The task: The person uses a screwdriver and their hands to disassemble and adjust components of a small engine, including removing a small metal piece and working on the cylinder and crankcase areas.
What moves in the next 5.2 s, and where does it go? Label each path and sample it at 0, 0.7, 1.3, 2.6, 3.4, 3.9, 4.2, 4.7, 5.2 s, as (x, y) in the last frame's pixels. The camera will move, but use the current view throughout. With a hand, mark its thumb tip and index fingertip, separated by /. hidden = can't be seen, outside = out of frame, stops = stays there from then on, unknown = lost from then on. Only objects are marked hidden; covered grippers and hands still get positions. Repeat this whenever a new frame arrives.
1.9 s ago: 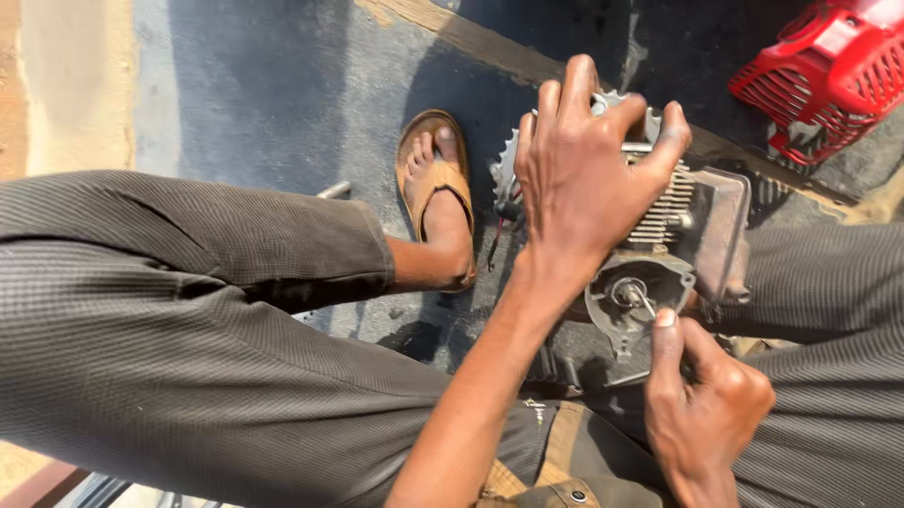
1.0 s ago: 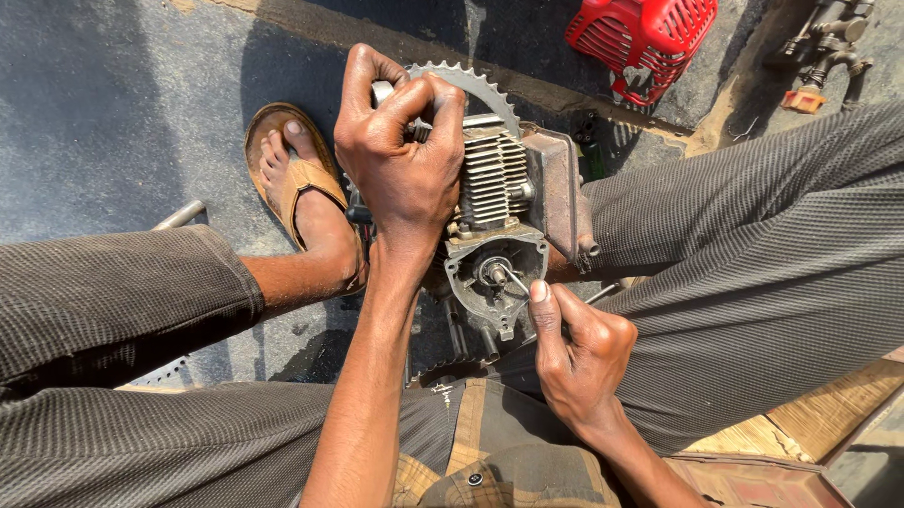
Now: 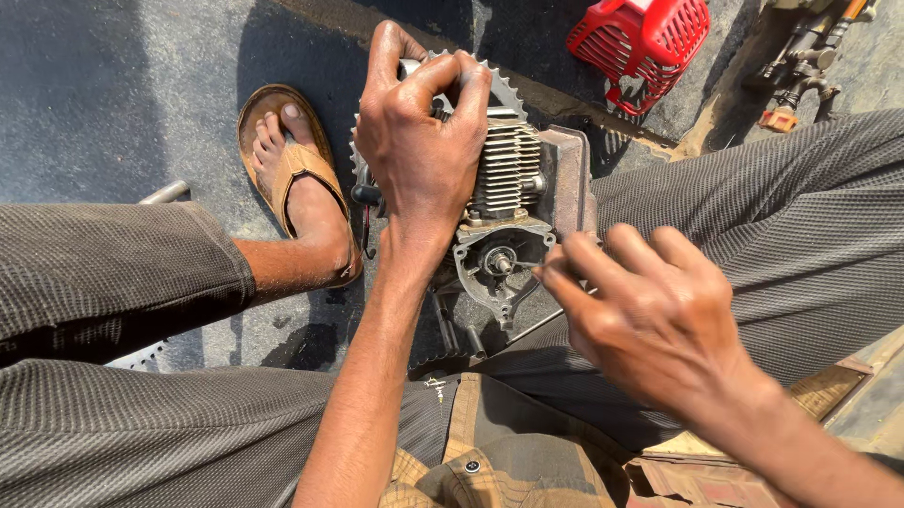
small finned metal engine: (501, 195) (495, 174) (492, 198) (501, 298) (511, 217) (507, 220) (508, 214) (500, 206) (493, 195)
green-handled screwdriver: (534, 265) hidden hidden hidden (558, 285) (540, 294) (531, 288) (532, 285) (551, 291)
left hand: (473, 61)/(467, 80) (460, 58)/(429, 108) (461, 58)/(430, 113) (475, 89)/(439, 127) (473, 88)/(446, 135) (466, 87)/(439, 135) (466, 83)/(441, 134) (461, 79)/(437, 126) (452, 83)/(442, 129)
right hand: (560, 273)/(570, 253) (545, 288)/(503, 249) (543, 264)/(533, 240) (458, 253)/(494, 217) (604, 325)/(576, 278) (569, 332)/(551, 291) (572, 348)/(548, 289) (568, 330)/(549, 291) (584, 300)/(572, 300)

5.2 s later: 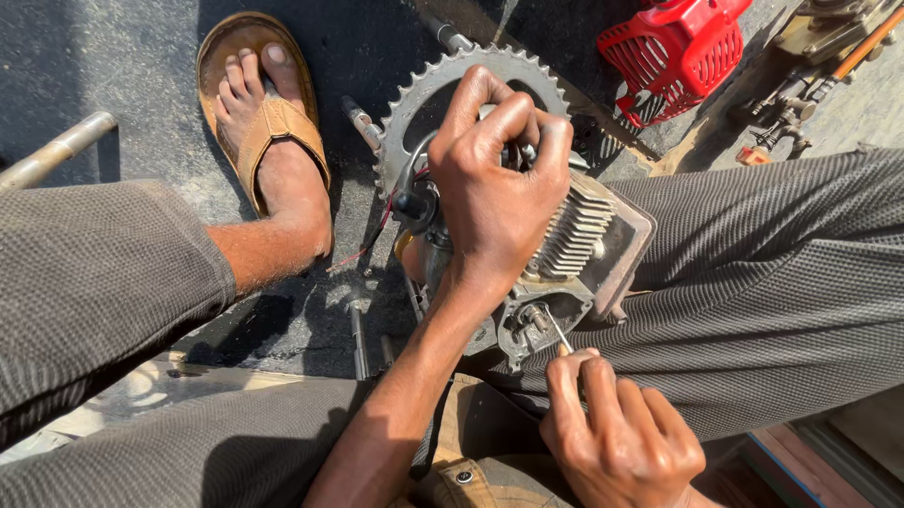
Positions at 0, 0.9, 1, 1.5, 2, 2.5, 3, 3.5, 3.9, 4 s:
small finned metal engine: (554, 251) (549, 232) (549, 242) (557, 250) (548, 243) (547, 241) (535, 230) (526, 171) (534, 156) (533, 157)
green-handled screwdriver: (566, 346) (574, 334) (572, 335) (577, 330) (603, 351) (590, 351) (582, 346) (597, 360) hidden hidden
left hand: (544, 110)/(517, 159) (530, 108)/(526, 144) (532, 110)/(527, 147) (540, 112)/(520, 158) (541, 106)/(529, 144) (534, 106)/(521, 150) (517, 108)/(513, 138) (517, 102)/(506, 124) (524, 109)/(515, 123) (524, 109)/(516, 120)
right hand: (599, 364)/(586, 360) (598, 346)/(596, 343) (595, 347)/(590, 343) (605, 383)/(589, 326) (604, 364)/(588, 325) (583, 352)/(574, 313) (577, 343)/(575, 316) (606, 377)/(601, 360) (579, 362)/(574, 345) (574, 359)/(569, 342)

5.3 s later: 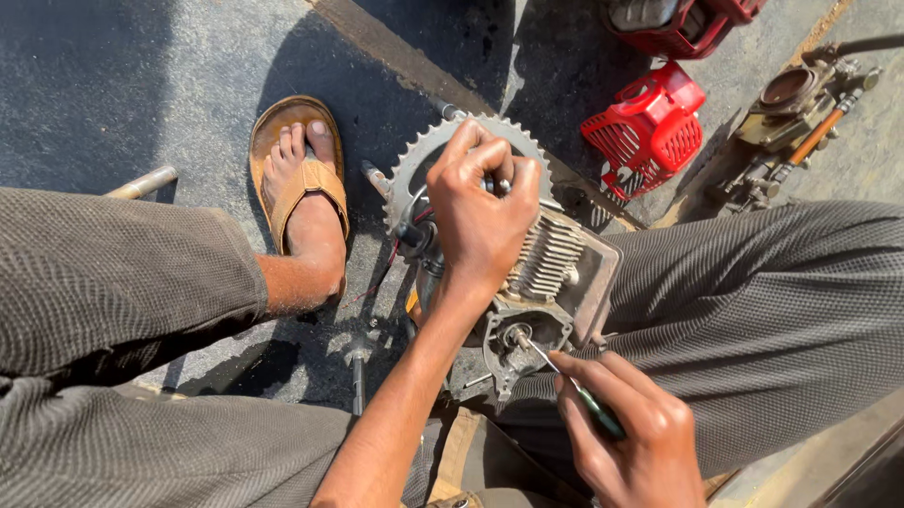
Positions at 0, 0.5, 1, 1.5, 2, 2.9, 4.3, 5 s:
green-handled screwdriver: (579, 391) (575, 395) (573, 376) (569, 364) (564, 351) (516, 353) (547, 351) hidden
left hand: (516, 156)/(487, 186) (520, 155)/(486, 192) (523, 151)/(488, 194) (519, 153)/(482, 188) (517, 147)/(484, 185) (524, 155)/(494, 192) (525, 159)/(492, 197) (541, 162)/(503, 197)
right hand: (570, 388)/(561, 351) (560, 394)/(552, 364) (560, 373)/(549, 349) (550, 362)/(544, 346) (567, 372)/(551, 360) (527, 400)/(499, 376) (566, 309)/(585, 329) (529, 277)/(570, 315)

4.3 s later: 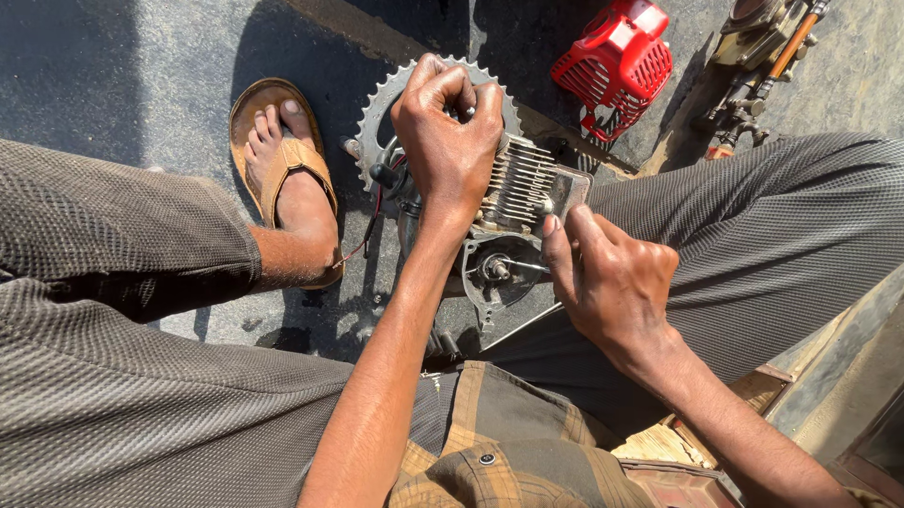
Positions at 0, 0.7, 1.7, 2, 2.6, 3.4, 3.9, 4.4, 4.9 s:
green-handled screwdriver: (540, 268) hidden (543, 260) (549, 250) (547, 253) (543, 255) (533, 263) (525, 281) (549, 268)
left hand: (484, 85)/(460, 127) (497, 82)/(467, 121) (495, 86)/(466, 127) (494, 86)/(463, 125) (494, 89)/(465, 128) (501, 97)/(476, 134) stops
right hand: (550, 222)/(572, 241) (504, 190)/(550, 221) (536, 266)/(583, 250) (527, 270)/(563, 253) (522, 246)/(550, 242) (536, 263)/(564, 244) (547, 273)/(558, 250) (598, 308)/(543, 266) (523, 249)/(539, 249)

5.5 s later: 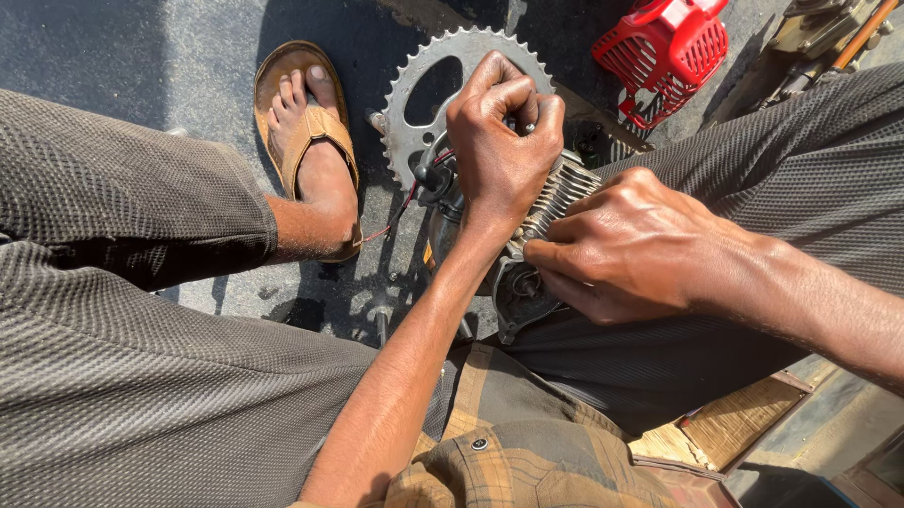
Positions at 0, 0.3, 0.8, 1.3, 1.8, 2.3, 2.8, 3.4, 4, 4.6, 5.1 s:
small finned metal engine: (545, 212) (533, 202) (533, 213) (550, 235) (550, 233) (543, 212) (547, 215) stops
green-handled screwdriver: hidden hidden hidden (494, 339) (533, 299) hidden hidden (510, 305) (522, 349) (527, 373) (556, 352)
right hand: (553, 270)/(557, 257) (536, 261)/(539, 248) (435, 378)/(429, 352) (383, 397)/(433, 409) (469, 389)/(491, 387) (541, 228)/(518, 264) (423, 288)/(455, 322) (414, 392)/(452, 386) (502, 440)/(496, 404) (520, 367)/(510, 337) (541, 345)/(548, 310)

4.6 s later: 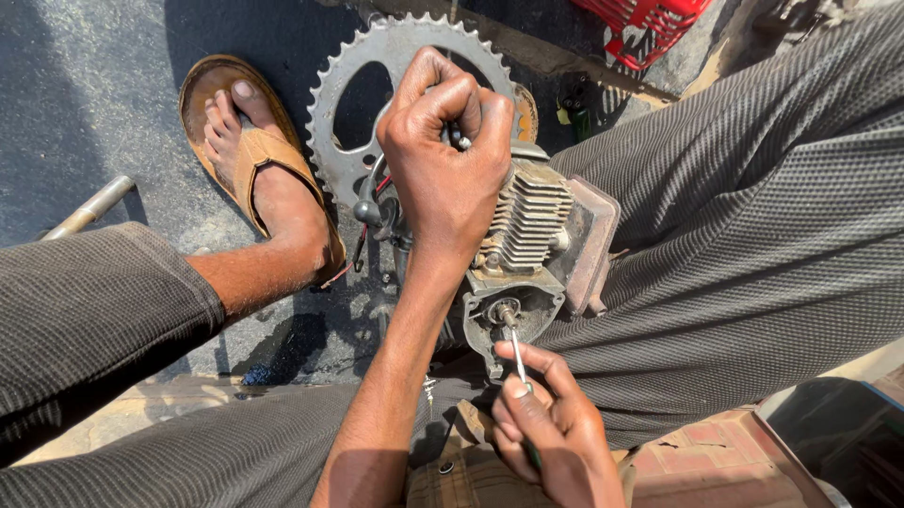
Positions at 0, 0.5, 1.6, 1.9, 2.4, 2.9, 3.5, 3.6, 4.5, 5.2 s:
small finned metal engine: (520, 240) (512, 243) (521, 232) (516, 232) (508, 233) (524, 220) (505, 246) (505, 241) (507, 249) (510, 248)
green-handled screwdriver: (524, 384) (541, 386) (543, 378) (553, 364) hidden hidden hidden hidden hidden hidden
left hand: (492, 92)/(458, 139) (489, 96)/(454, 142) (459, 108)/(433, 157) (461, 108)/(427, 157) (456, 112)/(427, 155) (464, 120)/(431, 165) (466, 120)/(433, 164) (466, 116)/(434, 164) (460, 110)/(419, 151) (463, 113)/(422, 160)
right hand: (514, 382)/(503, 344) (526, 378)/(528, 339) (533, 345)/(536, 342) (542, 348)/(553, 332) (565, 311)/(573, 302) (522, 341)/(587, 331) (474, 308)/(471, 277) (446, 319)/(476, 295) (390, 437)/(413, 401) (689, 446)/(690, 391)

